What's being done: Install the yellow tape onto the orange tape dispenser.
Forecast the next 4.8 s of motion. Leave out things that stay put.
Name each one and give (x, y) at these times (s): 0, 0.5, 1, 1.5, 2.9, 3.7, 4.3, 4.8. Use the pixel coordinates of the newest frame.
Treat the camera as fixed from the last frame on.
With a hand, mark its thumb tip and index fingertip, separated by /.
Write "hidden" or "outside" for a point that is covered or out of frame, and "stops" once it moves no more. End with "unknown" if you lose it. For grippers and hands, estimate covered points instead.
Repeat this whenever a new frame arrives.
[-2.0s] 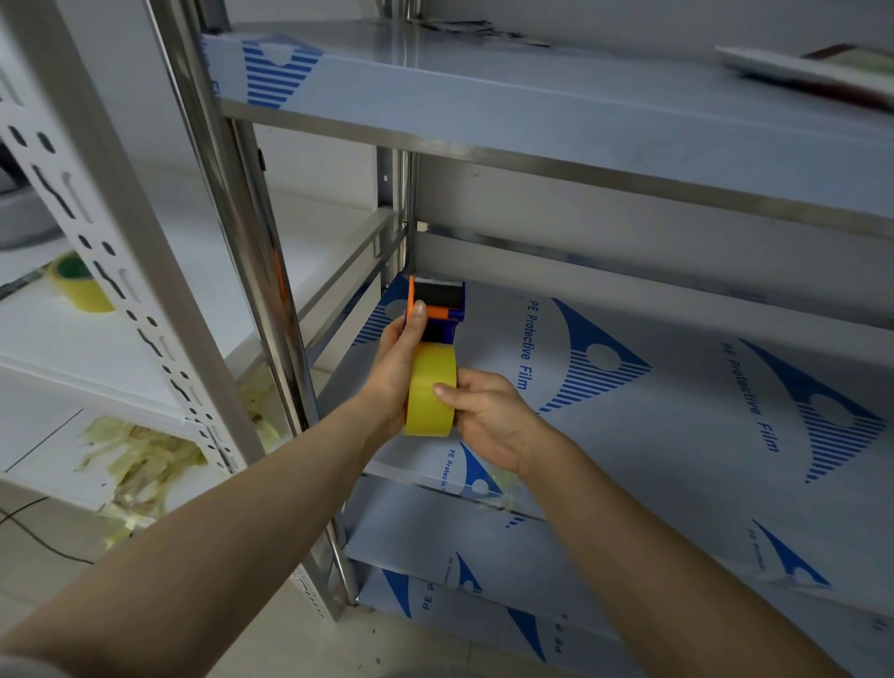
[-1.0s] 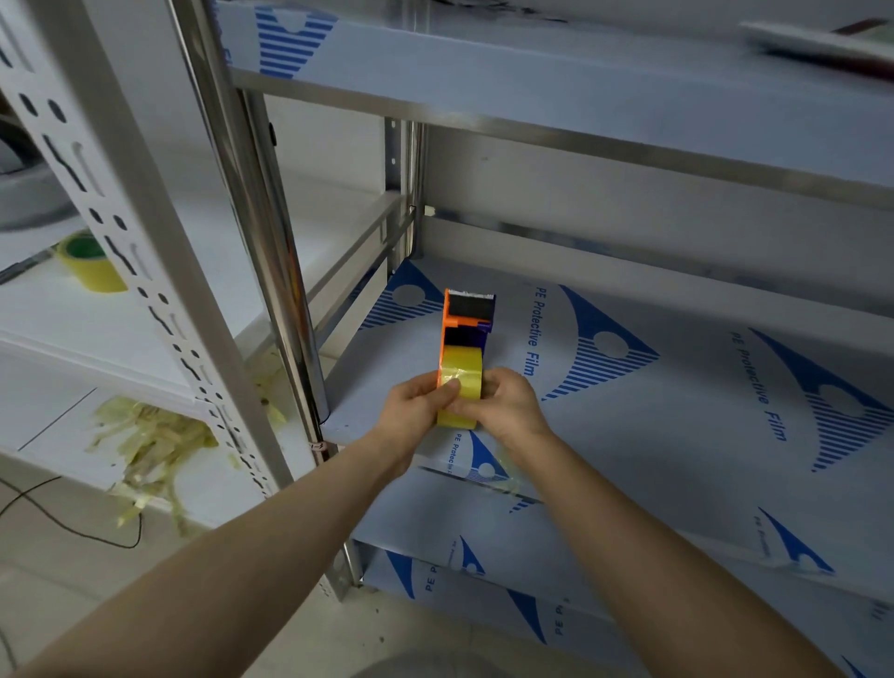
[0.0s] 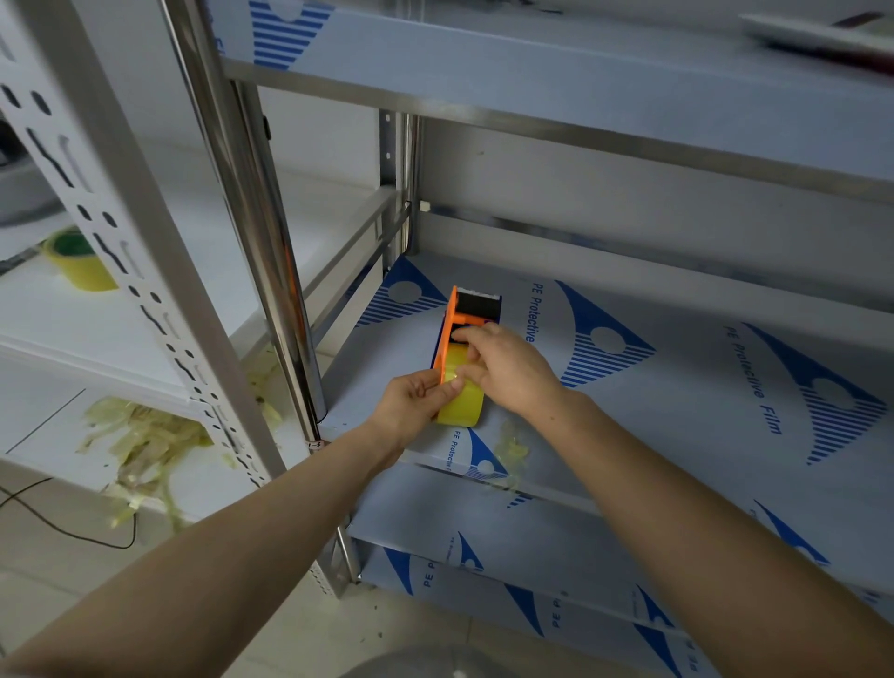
orange and blue dispenser with yellow tape: (460, 363) (458, 360) (455, 360) (457, 386) (457, 399) (454, 410) stops
left hand: (461, 379)/(468, 379) (463, 394)/(467, 381) (461, 401)/(464, 381) (483, 382)/(470, 387) (467, 368)/(455, 395) (460, 379)/(447, 395) (455, 373)/(450, 394) (457, 368)/(451, 390)
right hand: (458, 361)/(453, 333) (454, 366)/(452, 340) (450, 365)/(452, 351) (469, 341)/(473, 341) (501, 311)/(498, 314) (499, 361)/(505, 372) (495, 380)/(509, 388) (488, 368)/(500, 383)

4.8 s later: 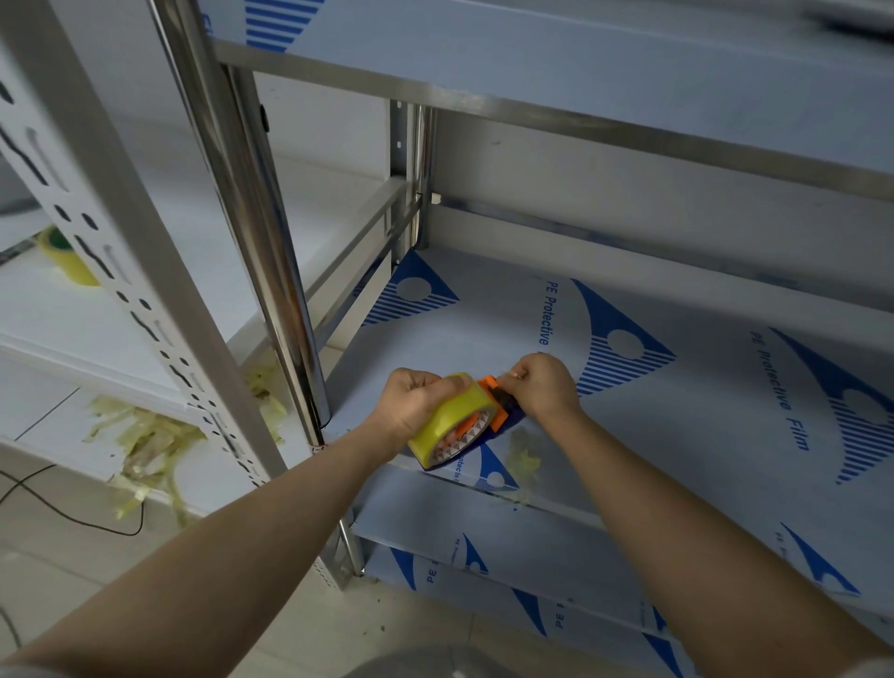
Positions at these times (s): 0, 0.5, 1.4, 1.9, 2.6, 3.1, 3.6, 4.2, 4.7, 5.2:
orange and blue dispenser with yellow tape: (465, 418) (463, 419) (459, 392) (462, 396) (461, 400) (465, 401) (469, 404) stops
left hand: (468, 376)/(462, 399) (475, 372)/(467, 403) (439, 371)/(441, 384) (444, 358)/(446, 381) (442, 363)/(444, 384) (450, 366)/(450, 386) (456, 366)/(454, 393) (459, 363)/(454, 385) (457, 361)/(453, 382) (458, 364)/(456, 389)
right hand: (500, 374)/(513, 390) (505, 376)/(509, 387) (499, 312)/(507, 325) (491, 308)/(506, 311) (490, 348)/(492, 329) (492, 352)/(484, 322) (501, 355)/(500, 321) (517, 371)/(524, 327) (530, 365)/(522, 347) (517, 314)/(527, 325)

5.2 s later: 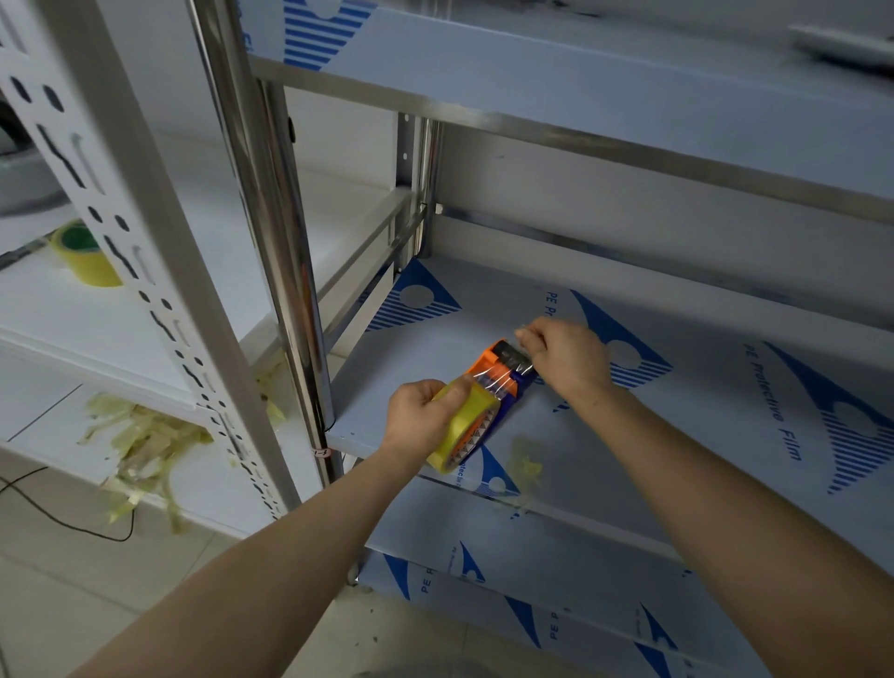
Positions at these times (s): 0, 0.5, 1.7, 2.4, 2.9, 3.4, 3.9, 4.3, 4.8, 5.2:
orange and blue dispenser with yellow tape: (478, 404) (477, 404) (480, 409) (472, 409) (473, 388) (472, 390) (474, 389) (475, 387) (477, 384) (599, 386)
left hand: (463, 370)/(461, 394) (463, 372)/(460, 398) (465, 381)/(464, 405) (431, 376)/(442, 396) (434, 361)/(446, 397) (437, 362)/(451, 395) (436, 359)/(453, 389) (435, 358)/(449, 392) (439, 348)/(449, 382) (558, 350)/(574, 378)
right hand: (520, 323)/(530, 333) (518, 338)/(524, 342) (537, 322)/(541, 330) (505, 385)/(502, 383) (482, 349)/(475, 357) (493, 307)/(486, 337) (507, 314)/(489, 325) (512, 321)/(493, 339) (511, 304)/(496, 324) (586, 407)/(599, 388)

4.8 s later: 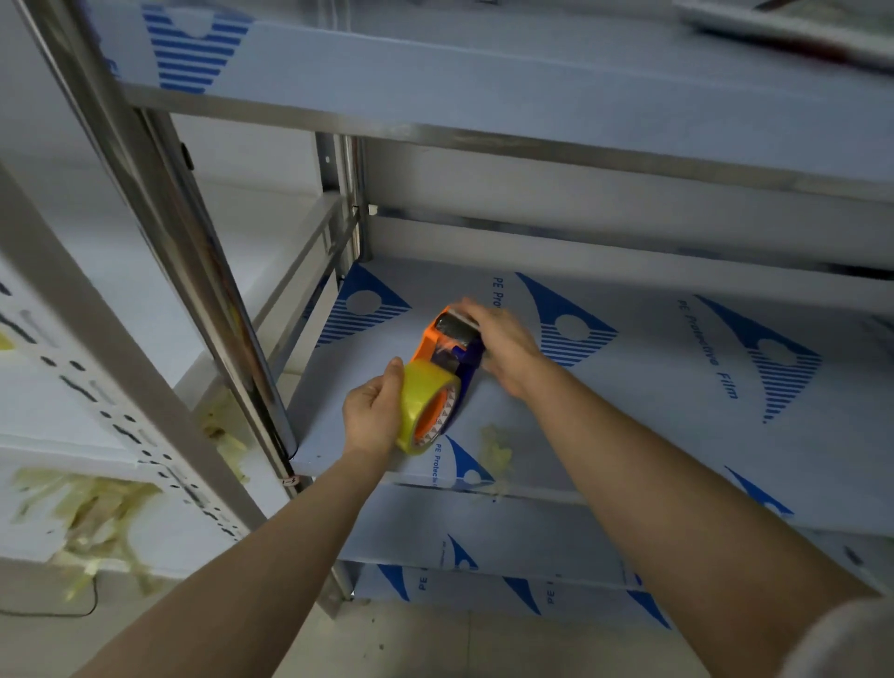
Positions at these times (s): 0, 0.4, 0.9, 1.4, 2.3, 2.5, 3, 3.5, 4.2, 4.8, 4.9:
orange and blue dispenser with yellow tape: (437, 383) (548, 365) outside outside outside outside outside outside (879, 361) (833, 360) (849, 363)
blue dispenser with yellow tape: hidden outside outside outside outside outside outside outside outside (825, 411) (843, 408)
left hand: (394, 354)/(409, 387) (510, 338)/(529, 362) outside outside outside outside outside outside outside outside/(850, 382) outside/(866, 375)
right hand: (459, 299)/(447, 320) (544, 389)/(554, 368) outside outside outside outside outside outside outside outside/(879, 358) outside

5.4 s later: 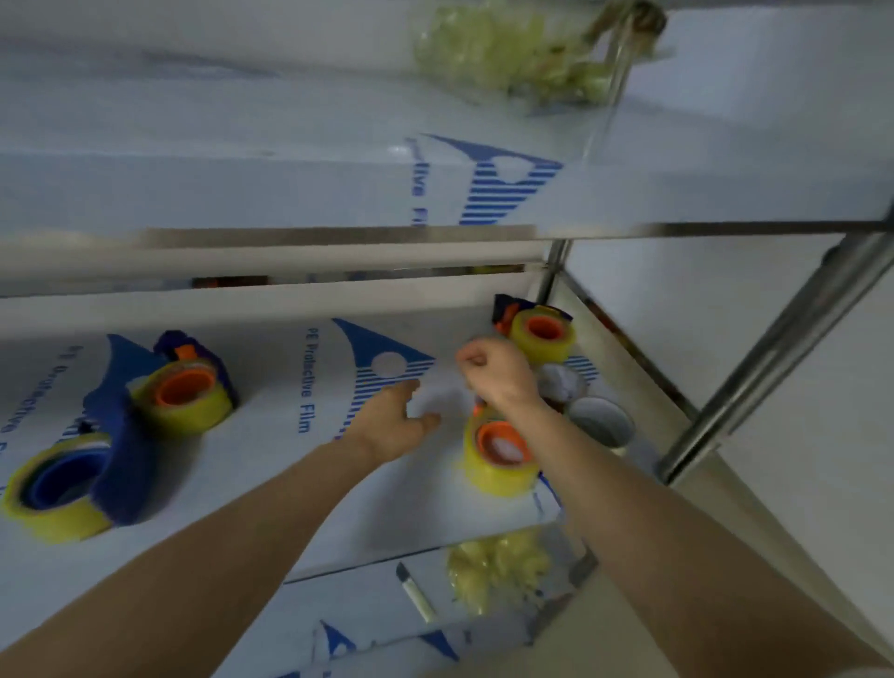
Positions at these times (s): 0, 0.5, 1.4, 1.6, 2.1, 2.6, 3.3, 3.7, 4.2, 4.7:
orange and blue dispenser with yellow tape: (501, 449) (505, 444) (232, 494) (218, 484) stops
orange and blue dispenser with yellow tape: (538, 328) (538, 328) (538, 328) (538, 328) (543, 326) (500, 291) (290, 363) (286, 371) stops
white tape roll with green core: (491, 358) (491, 358) (491, 358) (491, 358) (491, 358) (491, 358) (491, 358) (491, 358) (491, 358) (475, 336)
brown tape roll: (559, 386) (559, 386) (559, 386) (559, 386) (559, 386) (559, 386) (559, 386) (559, 386) (544, 392) (540, 326)
left hand: (441, 416)/(414, 372) (479, 445)/(472, 445) (198, 480)/(162, 468) (334, 399)/(302, 366) (519, 345)/(498, 337) (438, 355)/(415, 342) (241, 445)/(147, 391) (361, 410)/(351, 374) (489, 393)/(489, 361) (481, 360)/(474, 346)
right hand: (466, 366)/(455, 362) (524, 402)/(553, 410) (232, 451)/(262, 463) (379, 381)/(387, 391) (536, 350)/(538, 350) (506, 319)/(501, 313) (271, 385)/(265, 380) (399, 371)/(387, 364) (546, 394)/(547, 381) (550, 344)/(535, 321)

